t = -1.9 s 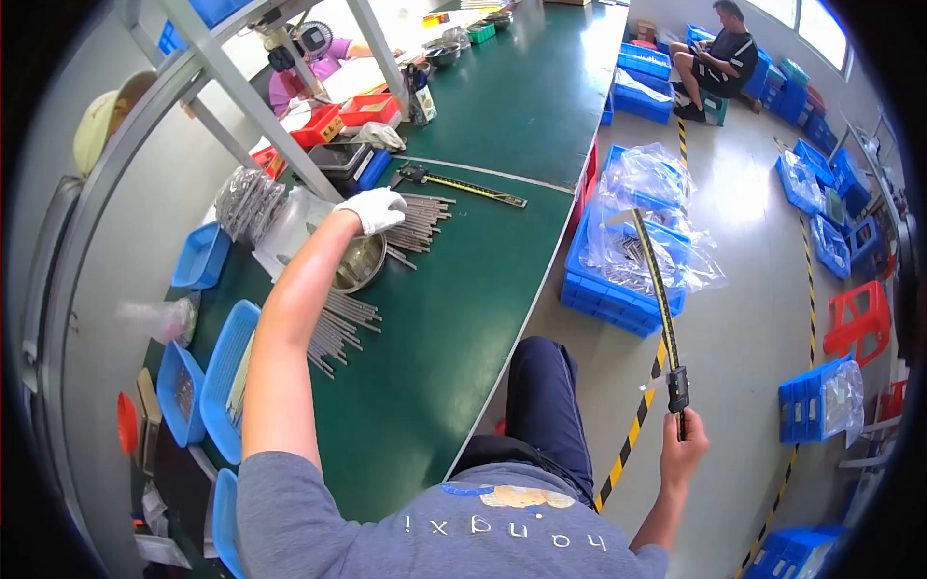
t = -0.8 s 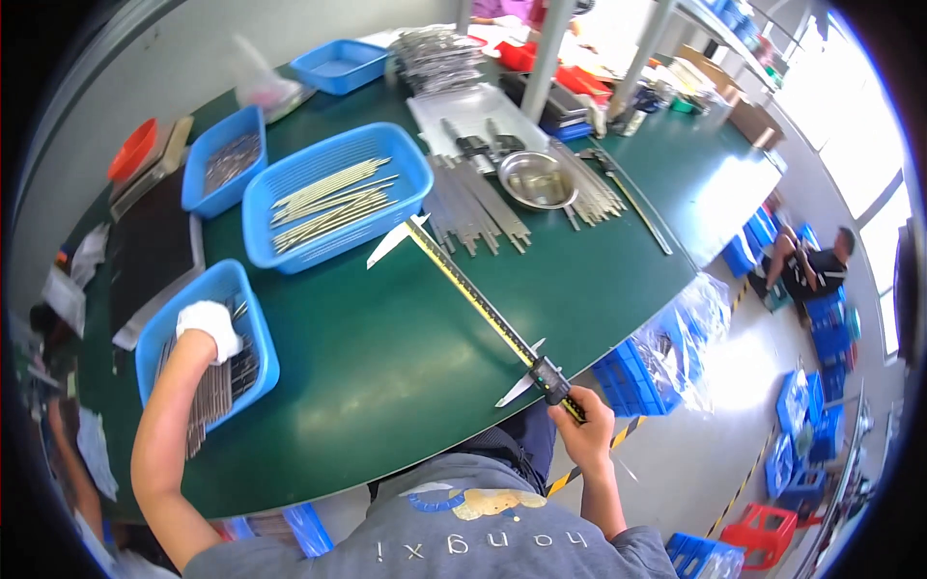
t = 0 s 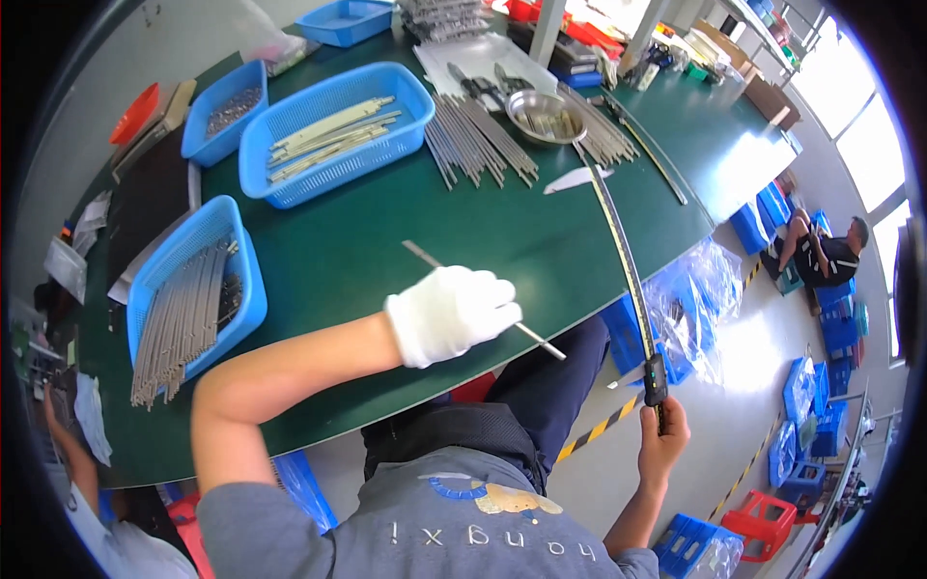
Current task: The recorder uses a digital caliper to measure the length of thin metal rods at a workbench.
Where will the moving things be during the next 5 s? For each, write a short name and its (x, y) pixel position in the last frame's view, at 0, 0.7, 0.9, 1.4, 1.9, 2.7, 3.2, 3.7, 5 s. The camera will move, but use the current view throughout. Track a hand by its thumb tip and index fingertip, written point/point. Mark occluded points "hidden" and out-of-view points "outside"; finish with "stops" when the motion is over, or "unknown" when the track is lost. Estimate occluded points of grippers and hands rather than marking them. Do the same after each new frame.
digital caliper with black and yellow scale: (630, 282) (567, 323) (571, 319) (565, 323) (563, 323) (545, 327) (537, 333) (533, 324) (545, 314)
thin metal rod: (482, 300) (509, 324) (507, 322) (507, 322) (504, 323) (492, 327) (488, 331) (491, 321) hidden
left hand: (490, 324)/(506, 315) (526, 355)/(535, 347) (525, 355)/(534, 346) (522, 356)/(529, 347) (519, 357)/(527, 350) (482, 345)/(515, 343) (495, 359)/(520, 346) (510, 365)/(527, 354) (222, 275)/(207, 262)
right hand: (643, 409)/(657, 397) (619, 434)/(635, 394) (624, 431)/(637, 393) (621, 431)/(634, 396) (619, 433)/(632, 398) (597, 425)/(621, 418) (585, 424)/(609, 423) (587, 419)/(610, 407) (605, 408)/(622, 395)

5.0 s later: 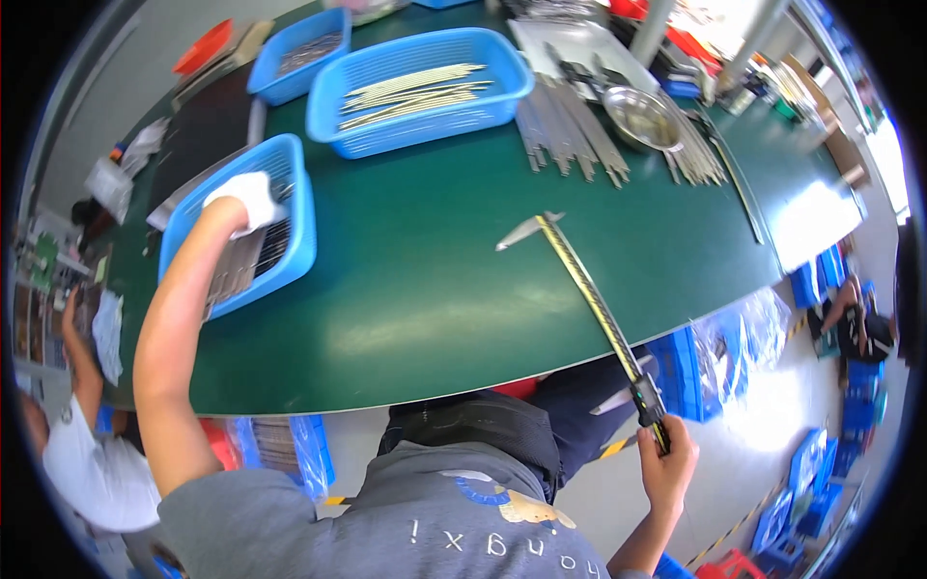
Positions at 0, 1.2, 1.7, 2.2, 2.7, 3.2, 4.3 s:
digital caliper with black and yellow scale: (605, 321) (607, 329) (607, 328) (599, 327) (595, 334) (587, 340) (615, 323)
left hand: (277, 212)/(264, 197) (549, 371)/(568, 360) (547, 372)/(565, 359) (544, 357)/(569, 349) (540, 352)/(568, 343) (544, 365)/(574, 349) (471, 81)/(463, 81)
right hand: (641, 432)/(659, 423) (639, 441)/(661, 427) (644, 443)/(662, 429) (631, 446)/(655, 431) (620, 441)/(647, 445) (604, 443)/(638, 438) (643, 435)/(661, 423)

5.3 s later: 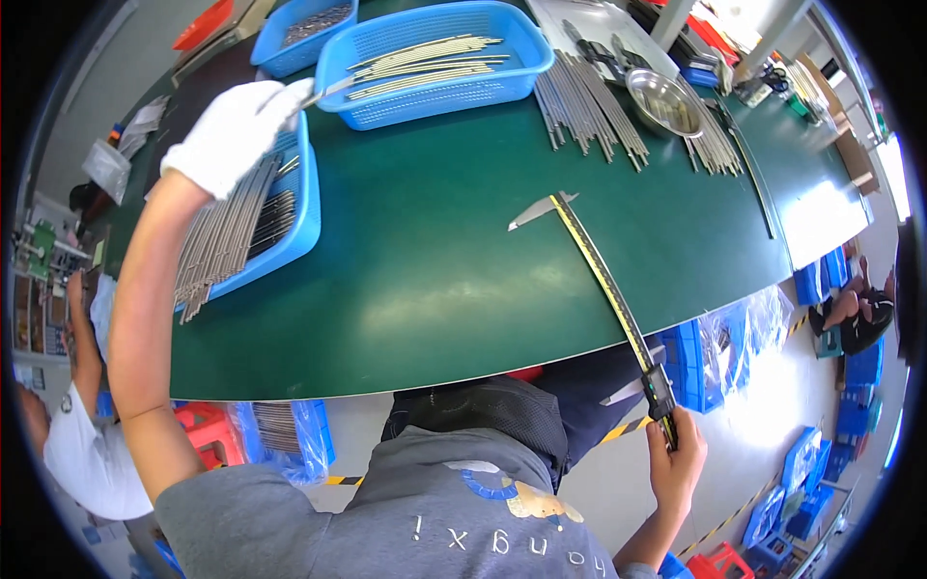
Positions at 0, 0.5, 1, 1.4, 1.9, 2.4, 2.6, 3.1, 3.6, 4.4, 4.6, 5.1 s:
digital caliper with black and yellow scale: (620, 310) (618, 311) (619, 313) (617, 313) (615, 316) (605, 319) (604, 320) (593, 327) (596, 325) (614, 310) stops
thin metal rod: (282, 113) (575, 340) (568, 317) (566, 312) (565, 312) (554, 313) stops
left hand: (296, 106)/(289, 121) (572, 379)/(590, 371) (568, 359)/(583, 351) (577, 362)/(573, 350) (563, 355)/(581, 346) (549, 344)/(578, 343) (548, 345)/(579, 342) (546, 348)/(580, 332) (550, 360)/(588, 355) (571, 384)/(575, 371) (568, 386)/(562, 373) (570, 381)/(570, 370)
right hand: (652, 427)/(671, 412) (651, 432)/(666, 418) (648, 437)/(667, 421) (644, 438)/(664, 422) (645, 445)/(664, 427) (633, 442)/(657, 431) (632, 439)/(655, 436) (618, 437)/(642, 433) (617, 430)/(643, 424) (639, 432)/(658, 419) (639, 434)/(660, 420) (633, 440)/(654, 425)

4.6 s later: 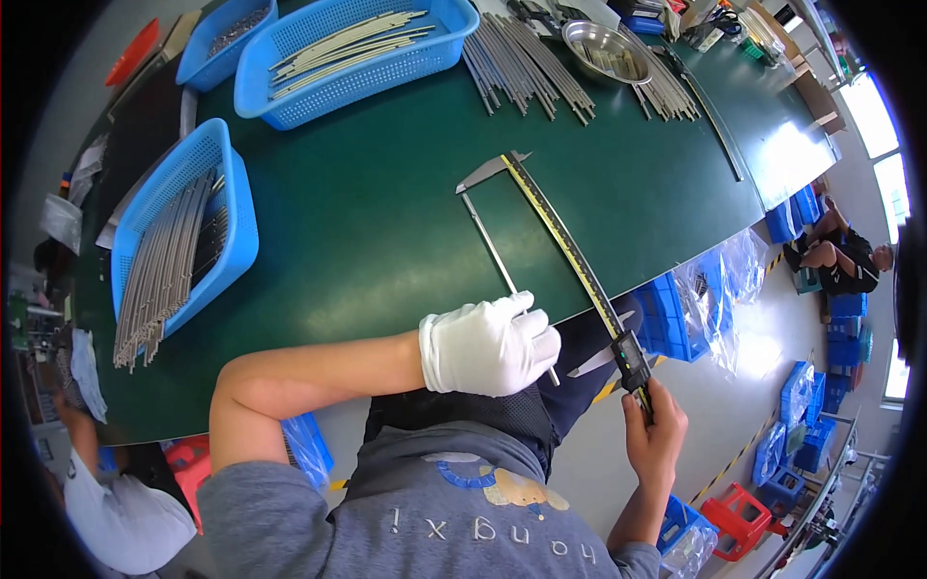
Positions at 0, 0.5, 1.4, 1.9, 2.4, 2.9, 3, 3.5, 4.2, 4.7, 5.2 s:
digital caliper with black and yellow scale: (584, 274) (578, 275) (574, 283) (563, 284) (557, 288) (551, 298) (549, 297) (549, 296) (560, 285) (578, 269) (597, 263)
thin metal rod: (513, 287) (512, 283) (510, 287) (507, 286) (509, 287) (515, 291) (517, 291) (515, 293) (520, 285) (530, 265) (410, 259)
left hand: (542, 362)/(532, 350) (542, 356)/(541, 344) (545, 355)/(539, 346) (507, 350)/(536, 340) (512, 343)/(541, 336) (505, 339)/(541, 328) (506, 338)/(543, 326) (504, 341)/(545, 333) (517, 333)/(557, 317) (541, 341)/(566, 324) (442, 338)/(457, 316)
right hand: (625, 399)/(645, 382) (620, 406)/(640, 387) (613, 413)/(634, 394) (605, 414)/(627, 393) (597, 412)/(621, 403) (583, 412)/(612, 398) (580, 415)/(612, 396) (584, 408)/(612, 392) (597, 388)/(624, 383) (613, 383)/(638, 372) (634, 380)/(650, 366)

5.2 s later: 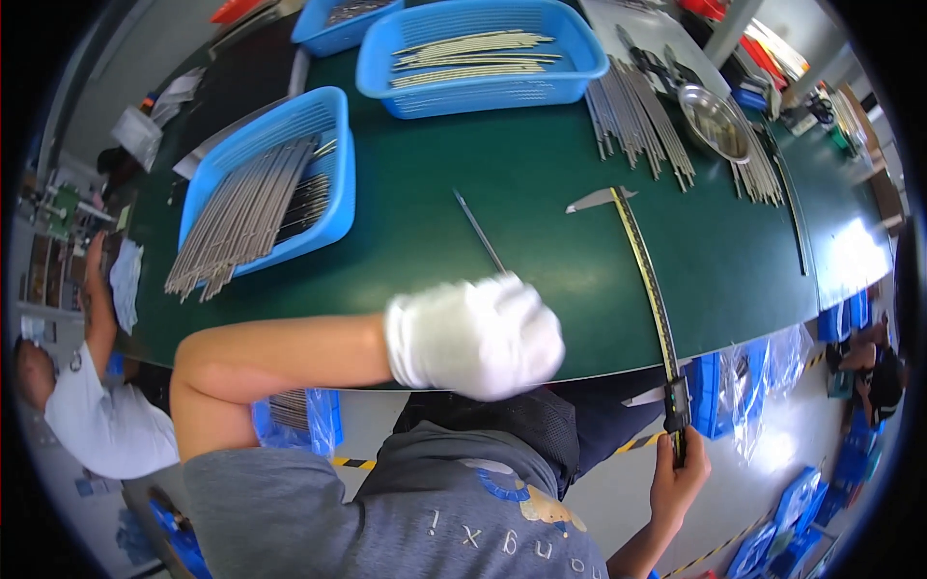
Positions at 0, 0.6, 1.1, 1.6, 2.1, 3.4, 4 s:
digital caliper with black and yellow scale: (659, 318) (660, 320) (660, 320) (644, 312) (648, 319) (650, 325) (641, 323)
thin metal rod: (505, 274) (422, 205) (367, 161) stops
thin metal rod: hidden hidden hidden (287, 96) (613, 344) (598, 312) (594, 311)
left hand: (510, 354)/(532, 338) (380, 172)/(366, 159) (290, 180)/(288, 172) (265, 123)/(280, 121) (597, 349)/(611, 343) (594, 355)/(608, 351) (589, 341)/(599, 339)
right hand: (663, 437)/(680, 428) (664, 438)/(683, 429) (663, 439)/(684, 427) (661, 437)/(681, 429) (660, 442)/(680, 432) (654, 451)/(676, 438) (649, 451)/(674, 436)

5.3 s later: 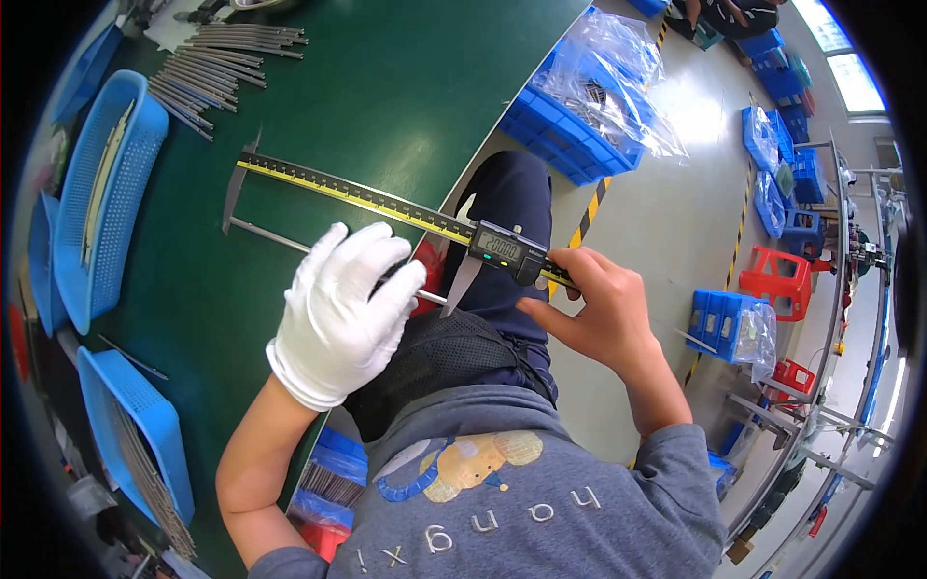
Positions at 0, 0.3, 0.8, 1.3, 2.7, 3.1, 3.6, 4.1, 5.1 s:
digital caliper with black and yellow scale: (410, 213) (400, 211) (423, 180) (442, 159) (429, 178) (431, 179) (435, 178) (431, 182) (425, 193)
thin metal rod: hidden hidden hidden hidden (359, 244) (356, 244) (355, 247) (351, 256) (347, 259)
left hand: (396, 305)/(414, 269) (410, 303)/(422, 286) (120, 159)/(125, 131) (93, 363)/(89, 364) (379, 273)/(380, 252) (379, 273)/(383, 254) (380, 278)/(382, 256) (387, 280)/(379, 264) (370, 277)/(364, 267)
right hand: (528, 301)/(550, 261) (528, 290)/(546, 256) (553, 270)/(563, 240) (567, 243)/(576, 215) (563, 265)/(573, 230) (567, 271)/(572, 240) (572, 274)/(575, 243) (570, 276)/(575, 244) (564, 285)/(569, 249)

